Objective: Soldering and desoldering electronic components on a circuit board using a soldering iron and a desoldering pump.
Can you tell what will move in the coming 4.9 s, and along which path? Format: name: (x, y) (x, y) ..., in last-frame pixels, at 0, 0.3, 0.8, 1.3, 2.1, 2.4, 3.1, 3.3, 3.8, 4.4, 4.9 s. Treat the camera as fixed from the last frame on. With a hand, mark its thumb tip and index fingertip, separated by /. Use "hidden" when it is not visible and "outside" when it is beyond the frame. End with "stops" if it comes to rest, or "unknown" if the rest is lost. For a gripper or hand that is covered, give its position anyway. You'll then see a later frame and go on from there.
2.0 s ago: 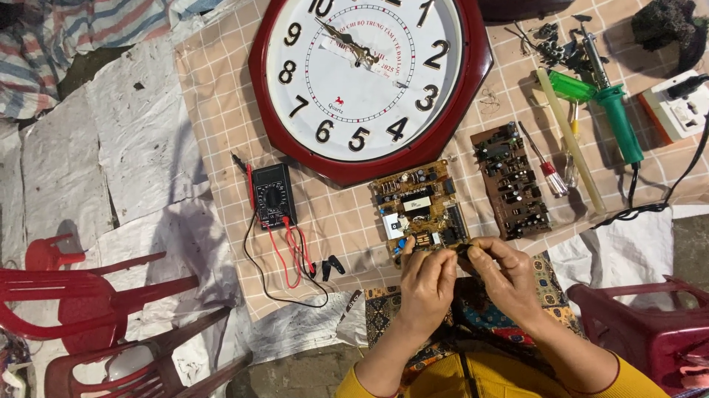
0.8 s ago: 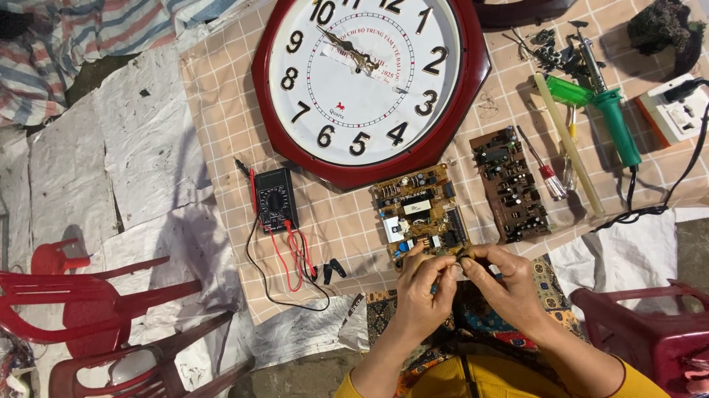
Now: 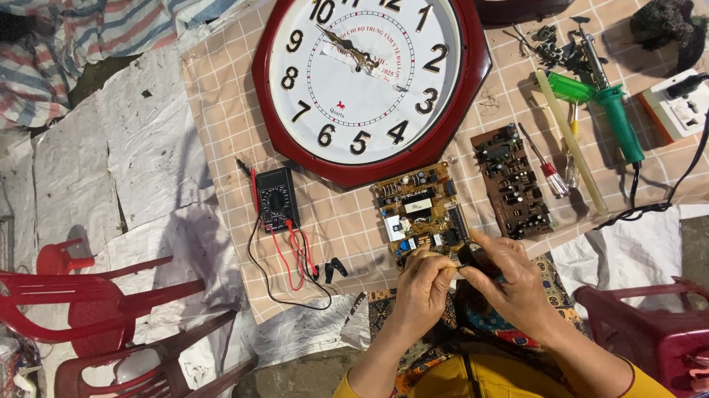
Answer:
black electrical tape roll: (472, 259) (478, 255) (477, 257) (477, 257) (458, 257) (454, 260) (454, 260) (453, 260) (454, 260) (457, 256) (460, 254)
right hand: (465, 274)/(477, 236) (467, 271)/(471, 264) (466, 270)/(464, 271) (464, 270)/(467, 269) (467, 272)/(466, 264) (466, 270)/(465, 267) (468, 269)/(467, 265) (468, 269)/(466, 265) (462, 271)/(467, 262) (462, 264)/(464, 255) (468, 261)/(466, 255)

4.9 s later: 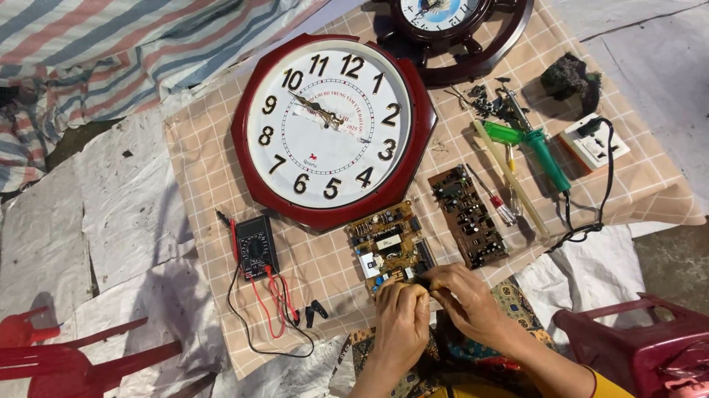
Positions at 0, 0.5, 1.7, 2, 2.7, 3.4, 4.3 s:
left hand: (423, 298)/(424, 298) (420, 301)/(418, 298) (418, 296)/(411, 300) (418, 295)/(413, 297) (414, 290)/(413, 282) (417, 294)/(416, 294) (420, 289)/(417, 276)
right hand: (434, 290)/(431, 283) (433, 294)/(426, 287) (425, 305)/(428, 288) (426, 301)/(431, 286) (425, 297)/(431, 286) (424, 300)/(429, 286) (431, 297)/(434, 284)

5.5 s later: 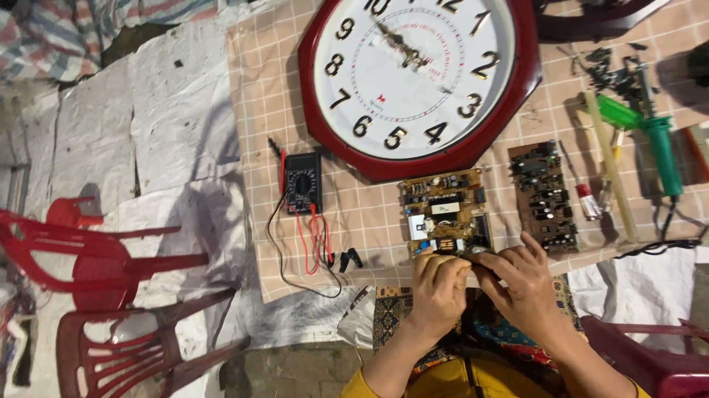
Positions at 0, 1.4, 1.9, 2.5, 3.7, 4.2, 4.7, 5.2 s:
black electrical tape roll: (479, 255) (506, 255) (508, 250) (506, 255) (587, 114) (571, 111) stops
short thin wire: hidden (473, 261) (472, 261) hidden (462, 249) (466, 245) (477, 264) (474, 263)
left hand: (467, 265)/(465, 263) (471, 272)/(459, 245) (478, 270)/(473, 259) (478, 267)/(474, 264) (462, 256)/(460, 249) (466, 255)/(465, 248) (475, 273)/(472, 259) (478, 275)/(471, 261)
right hand: (479, 269)/(476, 257) (486, 264)/(484, 259) (486, 265)/(481, 256) (485, 264)/(483, 259) (567, 137)/(566, 104) (518, 210)/(511, 197) (481, 270)/(473, 258) (484, 267)/(474, 262)

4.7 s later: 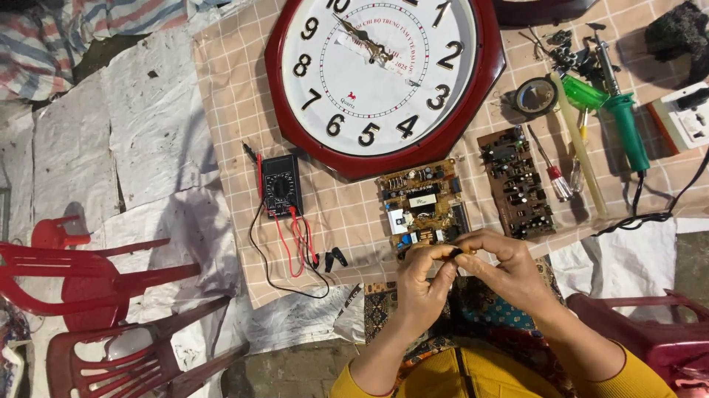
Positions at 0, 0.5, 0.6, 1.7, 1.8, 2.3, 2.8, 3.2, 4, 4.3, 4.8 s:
left hand: (454, 262)/(451, 248) (458, 264)/(450, 251) (458, 261)/(439, 244) (459, 264)/(447, 244) (462, 264)/(446, 238) (461, 253)/(457, 247) (446, 248)/(451, 252) (449, 249)/(454, 256) (450, 252)/(450, 256) (452, 252)/(453, 254) (456, 256)/(457, 252)

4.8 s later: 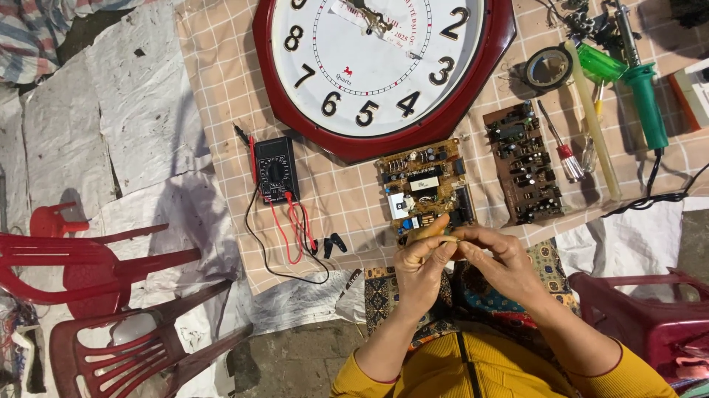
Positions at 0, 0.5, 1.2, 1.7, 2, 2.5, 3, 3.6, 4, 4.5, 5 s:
left hand: (459, 244)/(460, 240) (457, 243)/(461, 236) (436, 235)/(447, 230) (432, 235)/(445, 228) (435, 235)/(444, 219) (435, 235)/(437, 220) (441, 238)/(439, 235) (441, 238)/(441, 236) (445, 245)/(435, 225) (441, 243)/(440, 235) (442, 244)/(444, 250)
right hand: (456, 247)/(448, 235) (459, 246)/(460, 244) (450, 248)/(452, 229) (458, 244)/(452, 239) (455, 244)/(454, 237) (460, 240)/(456, 237) (458, 247)/(458, 238) (457, 251)/(452, 244) (465, 246)/(457, 241) (470, 242)/(463, 235) (461, 243)/(456, 231)

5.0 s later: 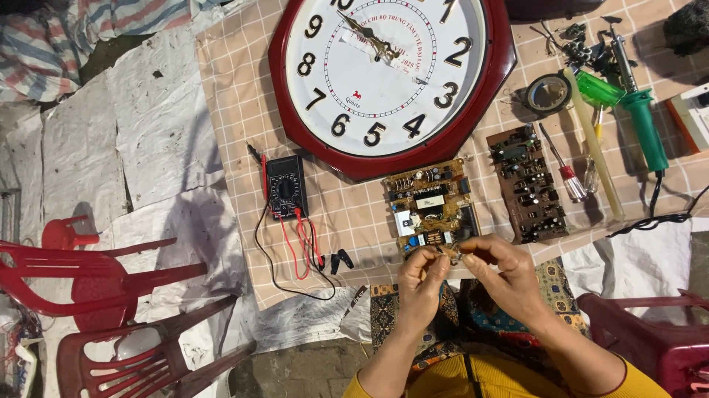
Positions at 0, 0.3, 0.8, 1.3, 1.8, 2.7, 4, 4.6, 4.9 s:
left hand: (447, 260)/(449, 266) (451, 264)/(451, 271) (446, 256)/(447, 266) (421, 243)/(427, 248) (430, 252)/(432, 255) (453, 253)/(447, 255) (438, 240)/(439, 239) (443, 247)/(442, 245) (456, 253)/(452, 252)
right hand: (466, 260)/(461, 248) (464, 262)/(458, 258) (466, 263)/(464, 264) (476, 256)/(472, 244) (478, 254)/(481, 235) (461, 253)/(455, 250) (452, 251)/(449, 239) (458, 249)/(451, 243) (467, 240)/(458, 238)

